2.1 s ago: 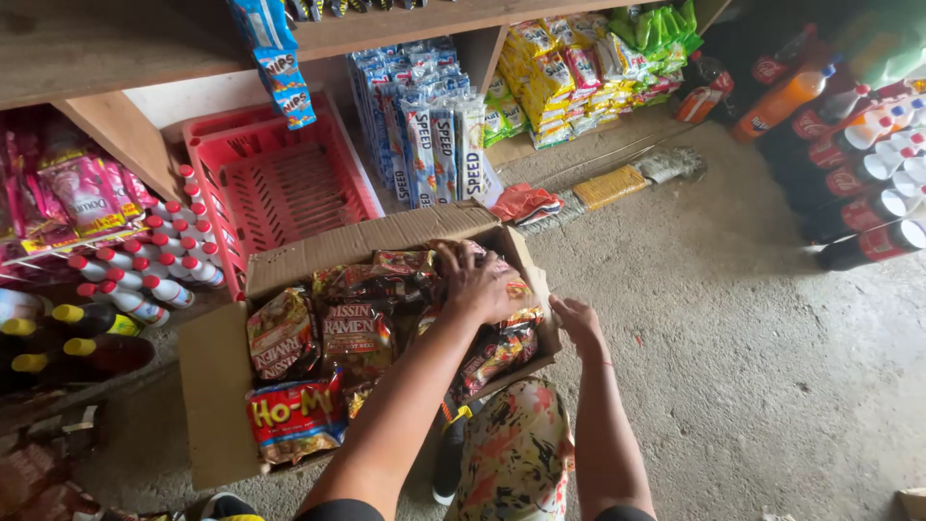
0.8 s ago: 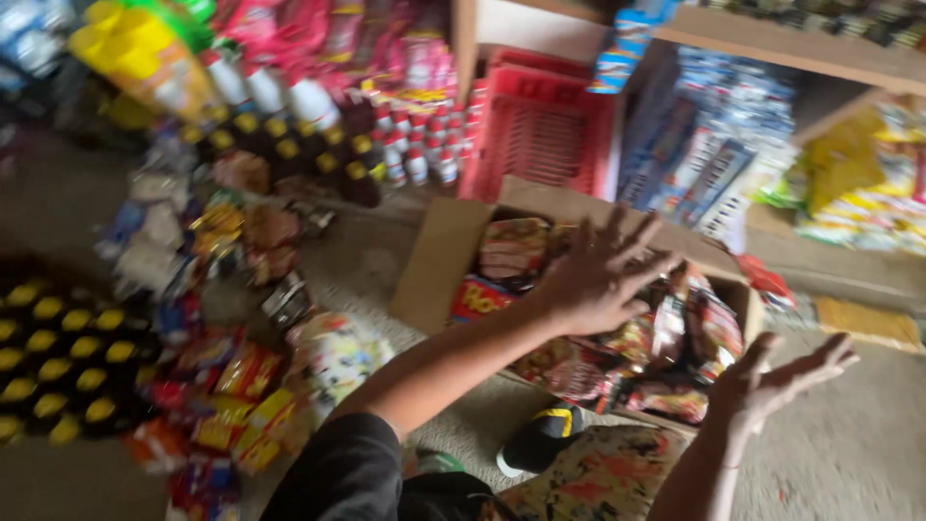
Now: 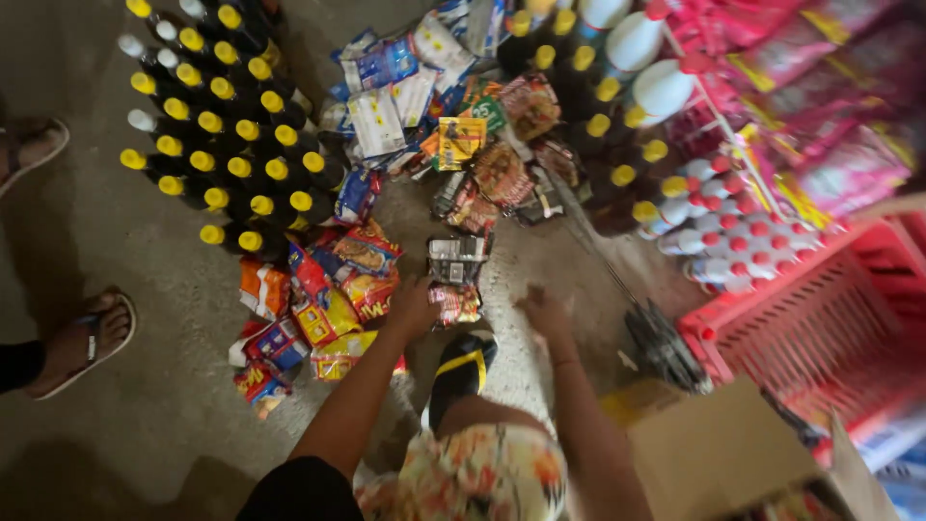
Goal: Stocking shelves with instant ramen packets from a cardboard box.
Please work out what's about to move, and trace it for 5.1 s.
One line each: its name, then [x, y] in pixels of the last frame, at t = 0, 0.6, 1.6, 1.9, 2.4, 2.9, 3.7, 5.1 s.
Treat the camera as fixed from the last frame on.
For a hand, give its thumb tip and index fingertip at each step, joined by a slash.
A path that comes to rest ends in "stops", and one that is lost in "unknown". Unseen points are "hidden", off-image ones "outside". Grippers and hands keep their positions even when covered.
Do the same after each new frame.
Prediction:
dark Nissin Ramen packet: [457, 259] [468, 260] [671, 345] outside outside outside stops
dark Nissin Ramen packet: [454, 304] [465, 314] [711, 454] outside outside outside outside outside
left hand: [440, 306]/[428, 278] [478, 272]/[427, 246] [585, 301]/[605, 265] outside outside outside outside outside
right hand: [518, 299]/[530, 288] [458, 334]/[485, 311] [704, 430]/[716, 423] outside outside outside outside outside

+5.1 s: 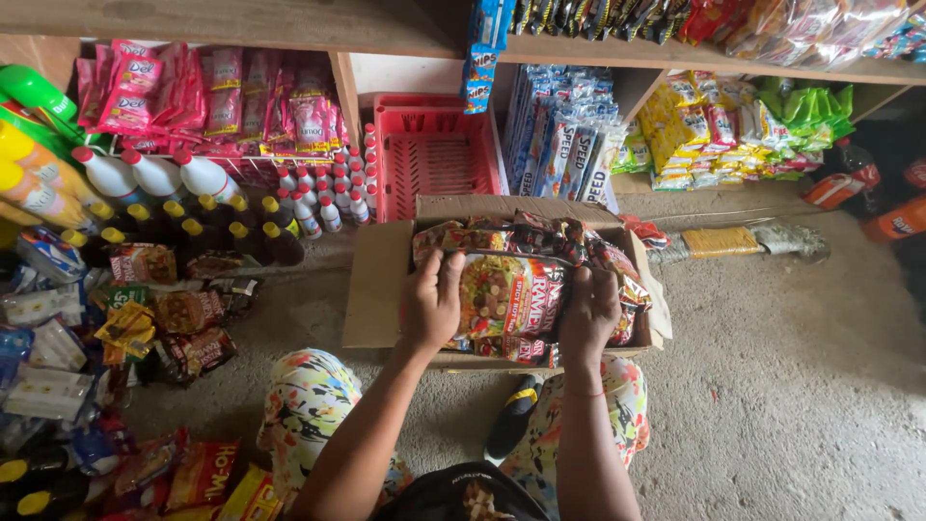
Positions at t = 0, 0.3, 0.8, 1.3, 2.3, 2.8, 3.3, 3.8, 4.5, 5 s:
dark Nissin Ramen packet: [466, 242] [466, 242] [466, 242] [466, 242] [474, 266] [451, 222] [475, 262] [470, 296] [466, 294] [451, 303]
dark Nissin Ramen packet: [511, 297] [480, 279] [482, 281] [489, 294] [540, 267] stops
left hand: [458, 256]/[456, 265] [429, 252]/[440, 239] [423, 255]/[438, 245] [427, 267]/[441, 268] [468, 238]/[439, 231] [465, 240]/[451, 226] [416, 279]/[425, 256] [428, 267]/[428, 277] [413, 266]/[418, 268] [424, 292]/[434, 292]
right hand: [584, 273]/[580, 279] [552, 282]/[529, 283] [545, 268]/[538, 275] [555, 273]/[555, 280] [561, 275]/[577, 246] [565, 274]/[594, 257] [545, 261]/[537, 268] [538, 271]/[540, 269] [529, 273]/[525, 286] [496, 291]/[498, 243]

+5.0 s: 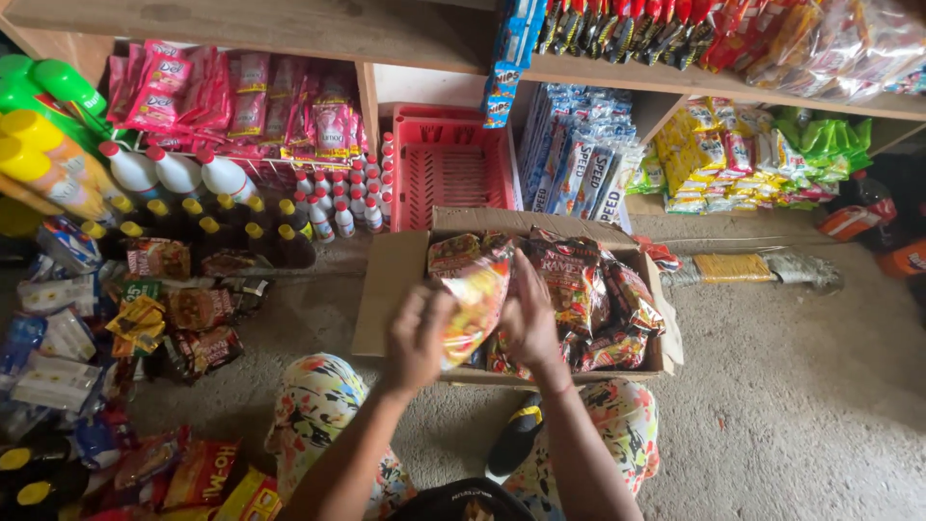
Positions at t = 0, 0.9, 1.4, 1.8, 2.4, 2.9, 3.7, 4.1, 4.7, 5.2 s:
dark Nissin Ramen packet: [475, 307] [465, 290] [483, 317] [454, 294] [461, 234] [414, 220] [441, 205] [469, 113] outside outside
dark Nissin Ramen packet: [566, 282] [566, 282] [566, 282] [562, 277] [506, 288] [484, 267] [477, 206] [529, 116] outside hidden
left hand: [441, 297]/[451, 297] [406, 285]/[409, 287] [469, 331]/[469, 293] [439, 299]/[455, 294] [475, 252]/[474, 252] [433, 245]/[430, 241] [449, 221]/[455, 233] [468, 150]/[445, 114] outside outside
right hand: [512, 300]/[516, 253] [521, 269]/[523, 269] [508, 276]/[508, 274] [569, 292]/[599, 285] [554, 307]/[555, 282] [518, 314]/[510, 315] [491, 290]/[487, 236] [541, 169]/[537, 159] outside/[477, 1] outside

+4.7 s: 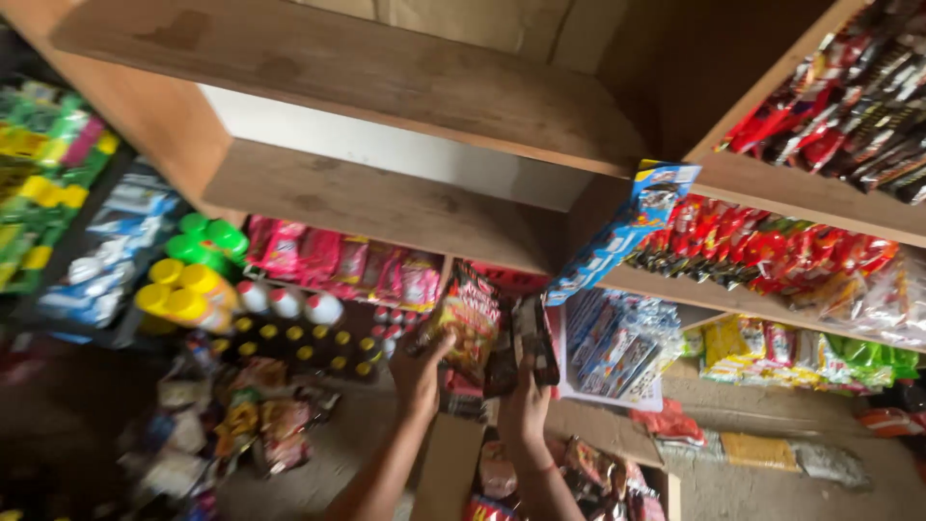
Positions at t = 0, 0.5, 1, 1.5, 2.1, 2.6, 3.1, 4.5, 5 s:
dark Nissin Ramen packet: [466, 318] [333, 256] [299, 168] outside outside outside outside hidden hidden
dark Nissin Ramen packet: [522, 344] [452, 259] [422, 175] [245, 33] outside outside outside hidden hidden
left hand: [449, 341]/[431, 322] [273, 255]/[305, 248] [259, 179]/[271, 178] [89, 21]/[37, 0] outside outside outside [275, 381]/[280, 361] [390, 499]/[406, 477]
right hand: [533, 360]/[530, 348] [499, 283]/[477, 265] [470, 198]/[450, 189] [283, 80]/[295, 69] outside outside outside [412, 474]/[427, 472] outside

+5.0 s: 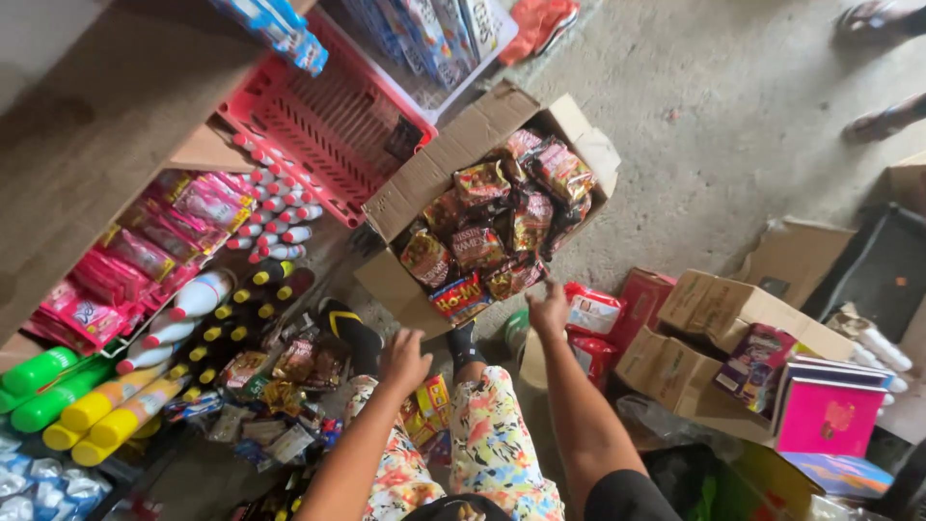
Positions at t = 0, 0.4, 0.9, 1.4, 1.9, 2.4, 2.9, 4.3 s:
dark Nissin Ramen packet: [476, 246] [476, 246] [498, 242] [457, 291] [452, 481] [452, 475] [414, 426] [353, 429]
dark Nissin Ramen packet: [515, 276] [516, 278] [536, 283] [559, 313] [513, 376] [518, 430] [506, 409] [422, 442]
left hand: [428, 357]/[421, 335] [490, 287]/[481, 260] [494, 247]/[488, 229] [442, 308]/[414, 315] [451, 475]/[440, 428] [454, 461]/[442, 447] [436, 488]/[420, 464] [268, 512]/[273, 511]
right hand: [525, 295]/[544, 281] [536, 269]/[541, 263] [549, 283]/[554, 277] [598, 295]/[584, 280] [573, 333]/[563, 324] [591, 345]/[557, 326] [596, 323]/[573, 328] [432, 450]/[450, 456]

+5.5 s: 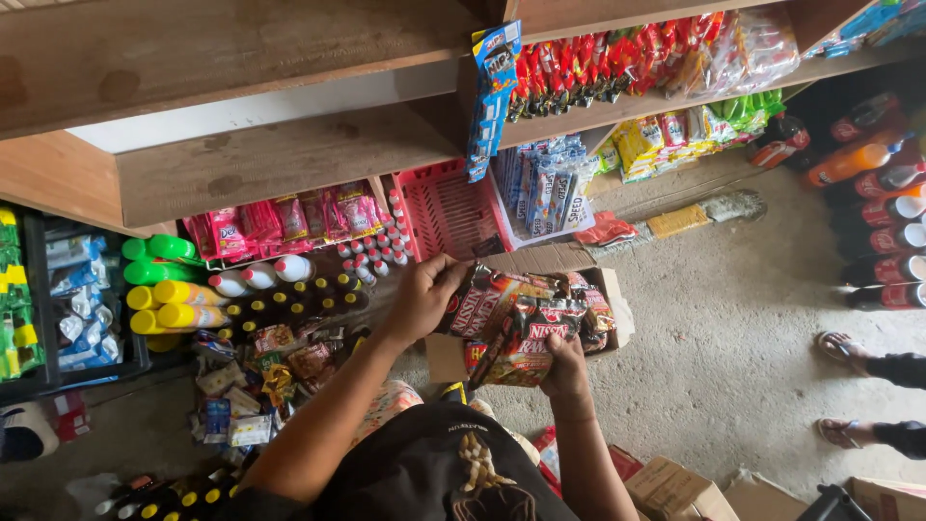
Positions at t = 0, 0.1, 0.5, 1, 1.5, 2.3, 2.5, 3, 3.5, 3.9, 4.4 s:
dark Nissin Ramen packet: [489, 302] [489, 303] [500, 282] [484, 257] [375, 229] [139, 148] [40, 117] outside outside outside outside
dark Nissin Ramen packet: [530, 342] [526, 342] [536, 335] [521, 313] [492, 257] [156, 138] [77, 105] outside outside outside outside
left hand: [465, 266]/[470, 277] [462, 266]/[460, 272] [418, 224]/[426, 245] [446, 255]/[433, 273] [388, 249]/[380, 223] [202, 186]/[139, 152] [111, 155]/[60, 131] outside outside outside outside
right hand: [554, 337]/[535, 308] [552, 336]/[534, 308] [571, 318]/[545, 298] [557, 299]/[530, 279] [538, 234]/[498, 222] [198, 204]/[206, 117] [126, 157]/[117, 87] [21, 125]/[6, 61] outside outside [36, 137]/[29, 83]

